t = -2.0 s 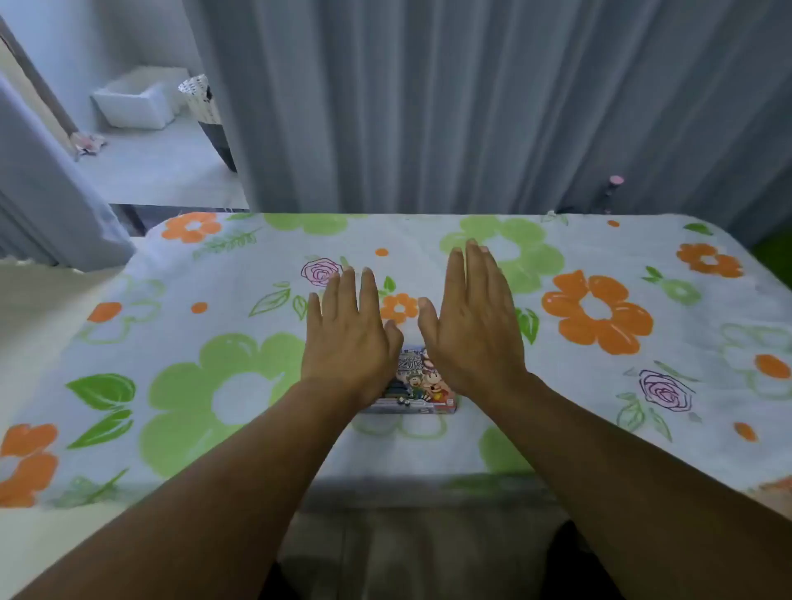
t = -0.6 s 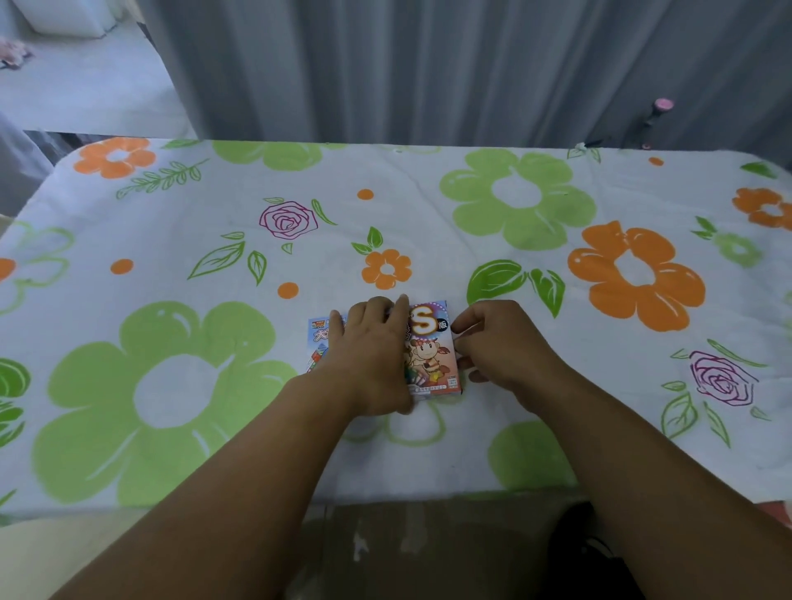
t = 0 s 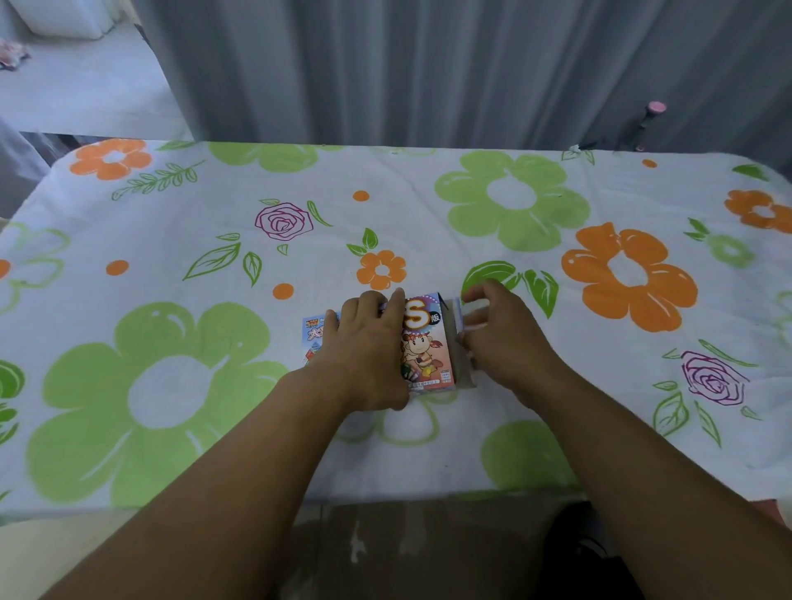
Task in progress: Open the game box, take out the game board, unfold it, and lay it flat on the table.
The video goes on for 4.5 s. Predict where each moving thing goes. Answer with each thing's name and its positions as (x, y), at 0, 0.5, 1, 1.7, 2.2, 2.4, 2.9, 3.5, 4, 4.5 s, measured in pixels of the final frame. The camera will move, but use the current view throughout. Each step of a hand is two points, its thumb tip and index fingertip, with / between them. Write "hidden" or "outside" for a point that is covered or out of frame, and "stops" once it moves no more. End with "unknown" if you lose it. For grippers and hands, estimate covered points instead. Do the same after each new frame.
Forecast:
colorful cardboard game box: (379, 346) (376, 349) (366, 348) (378, 362) (374, 391) (378, 391) (510, 368) (540, 369) (564, 370) hidden
blue plastic tray: hidden hidden (473, 348) (467, 327) (382, 357) (381, 353) (492, 334) (541, 338) (545, 350) (545, 350)
folding paper game board: hidden hidden (465, 344) (462, 320) (379, 343) (376, 343) (489, 323) (538, 332) (548, 318) (497, 293)
left hand: (409, 398)/(400, 285) (407, 392)/(402, 284) (404, 388)/(394, 289) (371, 361)/(332, 299) (321, 346)/(322, 359) (328, 329)/(327, 347) (423, 311)/(425, 309) (482, 339)/(482, 327) (482, 334)/(487, 329) (454, 304)/(447, 299)
right hand: (463, 332)/(457, 302) (442, 341)/(444, 352) (515, 335)/(504, 346) (528, 314)/(508, 322) (439, 318)/(441, 339) (442, 314)/(448, 338) (565, 311)/(565, 336) (610, 313)/(598, 319) (600, 298)/(613, 303) (548, 280)/(554, 295)

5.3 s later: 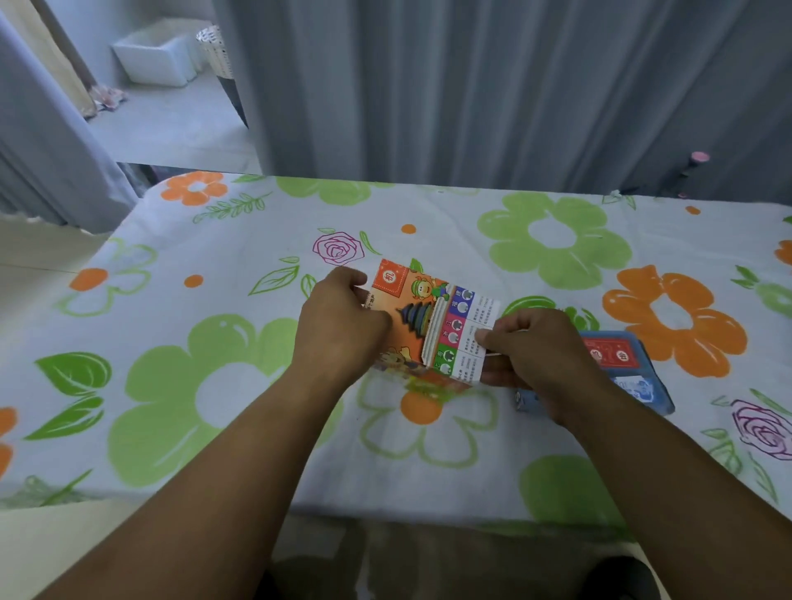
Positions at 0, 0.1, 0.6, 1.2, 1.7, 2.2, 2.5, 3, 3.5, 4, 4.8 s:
folding paper game board: (427, 324) (414, 340) (365, 368) (384, 359) (388, 356) (398, 351) (411, 355) (418, 357) (403, 348) (370, 346) (381, 368)
left hand: (383, 318)/(374, 279) (379, 318)/(372, 296) (346, 318)/(357, 278) (339, 325)/(367, 280) (317, 320)/(348, 295) (323, 317)/(364, 295) (331, 328)/(384, 314) (323, 303)/(305, 333) (296, 254)/(300, 287) (281, 299)/(271, 284) (363, 411)/(363, 352)
right hand: (479, 336)/(490, 338) (469, 341)/(482, 343) (472, 282)/(449, 339) (473, 305)/(499, 301) (482, 316)/(491, 320) (492, 261)/(476, 303) (486, 264)/(477, 297) (491, 276)/(487, 281) (488, 274)/(477, 278) (453, 317)/(453, 324) (398, 414)/(403, 363)

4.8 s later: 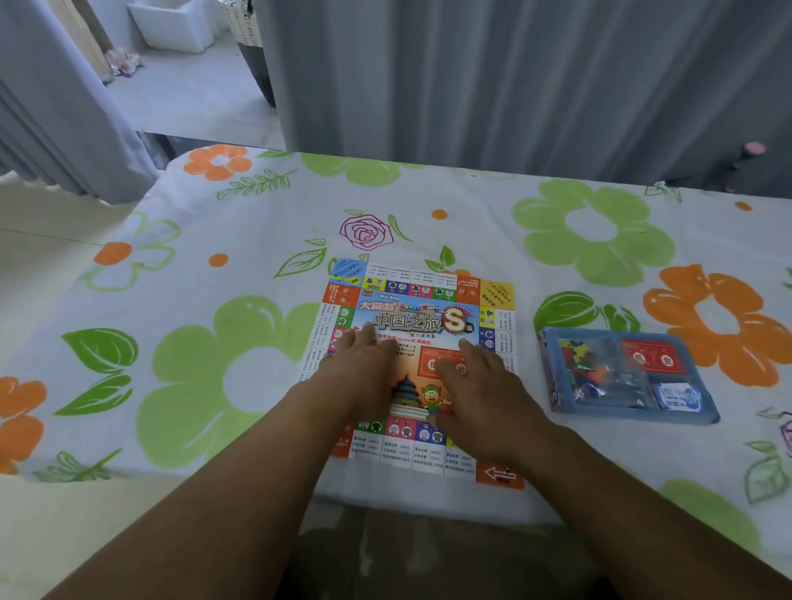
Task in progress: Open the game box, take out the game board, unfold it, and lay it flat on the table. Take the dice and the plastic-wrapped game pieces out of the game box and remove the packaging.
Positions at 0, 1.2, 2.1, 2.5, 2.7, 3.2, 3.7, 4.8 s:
small blue and white card stack: (679, 397) (679, 397) (679, 397) (676, 400) (671, 398) (666, 392) (661, 389) (547, 338)
left hand: (394, 405)/(394, 343) (441, 389)/(424, 318) (622, 394)/(637, 373) (632, 413)/(640, 383) (633, 417)/(630, 388) (640, 409)/(627, 391) (643, 377)/(630, 397) (519, 332)/(531, 333)
right hand: (431, 410)/(436, 357) (455, 385)/(465, 343) (686, 394)/(698, 390) (668, 396)/(690, 386) (666, 397)/(686, 385) (656, 389)/(675, 386) (649, 384)/(662, 384) (557, 339)/(564, 335)

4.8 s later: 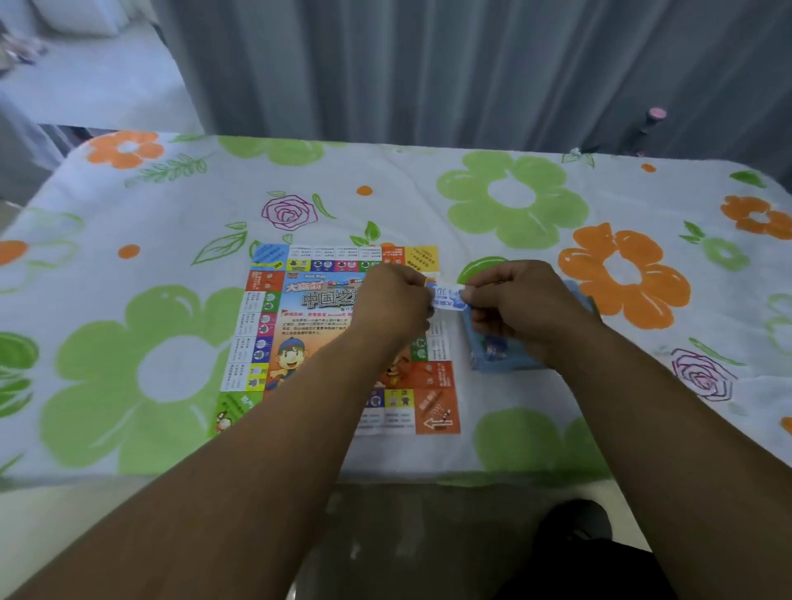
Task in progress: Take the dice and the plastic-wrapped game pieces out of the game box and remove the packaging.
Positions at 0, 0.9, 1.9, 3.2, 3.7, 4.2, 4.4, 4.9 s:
small blue and white card stack: (447, 297) (293, 290) (281, 298) stops
small red card stack: (554, 307) (554, 307) (554, 307) (547, 304) (542, 306) (528, 304) (531, 303) (518, 278)
left hand: (426, 295)/(435, 294) (273, 288)/(273, 293) (252, 283)/(258, 290) (519, 306)/(527, 293) (514, 310)/(517, 303) (524, 303)/(518, 292) (522, 303)/(525, 294) (505, 282)/(497, 274)
right hand: (461, 298)/(469, 294) (315, 294)/(312, 291) (313, 293)/(312, 290) (571, 303)/(574, 307) (555, 309)/(574, 311) (548, 306)/(557, 312) (552, 306)/(561, 309) (550, 275)/(549, 280)

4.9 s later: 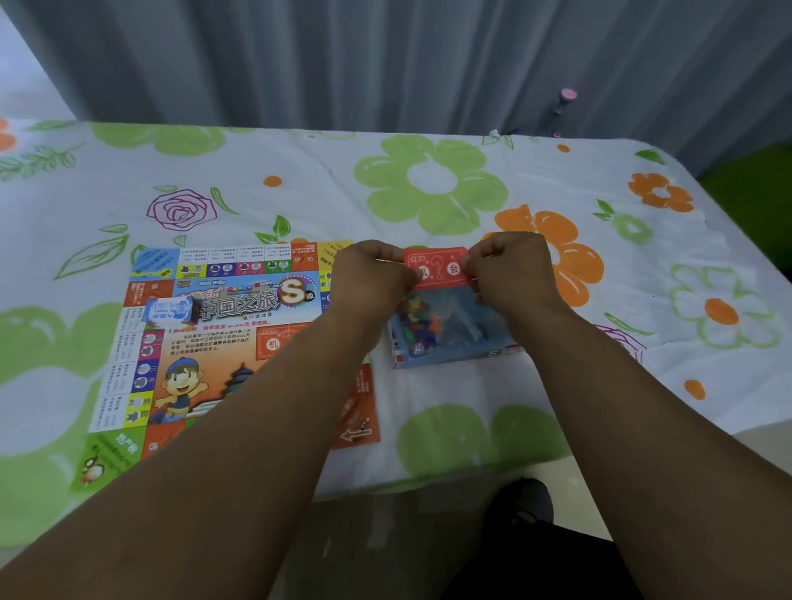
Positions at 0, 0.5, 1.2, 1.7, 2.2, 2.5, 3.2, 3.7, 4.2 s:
small red card stack: (437, 267) (316, 279) (289, 304) stops
clear plastic bag: (445, 324) (445, 324) (445, 324) (445, 324) (445, 324) (440, 325) (487, 299) (412, 314) (262, 361)
orange, blue and green game pieces: (424, 334) (424, 334) (424, 334) (424, 334) (424, 334) (424, 334) (477, 310) (427, 321) hidden
left hand: (419, 274)/(410, 266) (281, 286)/(291, 283) (248, 303)/(256, 302) (247, 304)/(250, 296) (341, 298)/(338, 277) (393, 318)/(377, 297) (403, 318)/(384, 297) (436, 358)/(399, 274) (268, 385)/(251, 372)
right hand: (466, 263)/(465, 268) (349, 272)/(345, 277) (320, 294)/(320, 296) (329, 289)/(328, 297) (415, 284)/(412, 280) (451, 324)/(469, 305) (504, 274)/(513, 275) (402, 288)/(415, 309) (265, 333)/(280, 352)

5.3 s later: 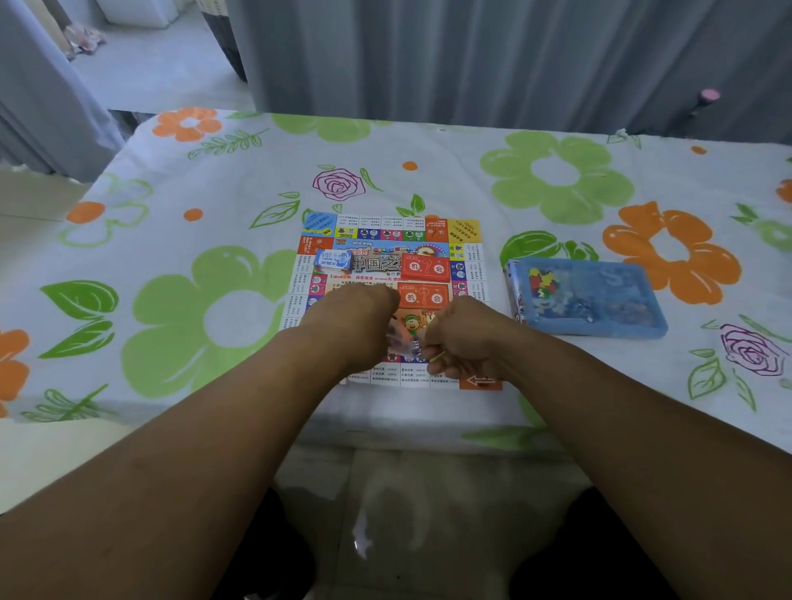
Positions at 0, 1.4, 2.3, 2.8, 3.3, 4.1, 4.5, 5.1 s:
clear plastic bag: (408, 334) (409, 300) (512, 296) (577, 293) (576, 298) (584, 302) (584, 302) hidden
small bag of yellow and red pieces: (543, 283) (543, 283) (543, 283) (543, 283) (543, 283) (562, 259) (572, 245) (466, 268)
left hand: (377, 337)/(392, 310) (388, 324)/(403, 269) (485, 281)/(465, 263) (531, 286)/(531, 269) (540, 303)/(547, 287) (559, 319)/(547, 305) (576, 315)/(548, 282) (481, 289)/(469, 259)
right hand: (424, 341)/(425, 346) (420, 287)/(418, 300) (527, 279)/(539, 278) (599, 273)/(612, 288) (587, 284)/(610, 287) (604, 232)/(607, 244) (601, 220)/(597, 228) (478, 258)/(476, 252)

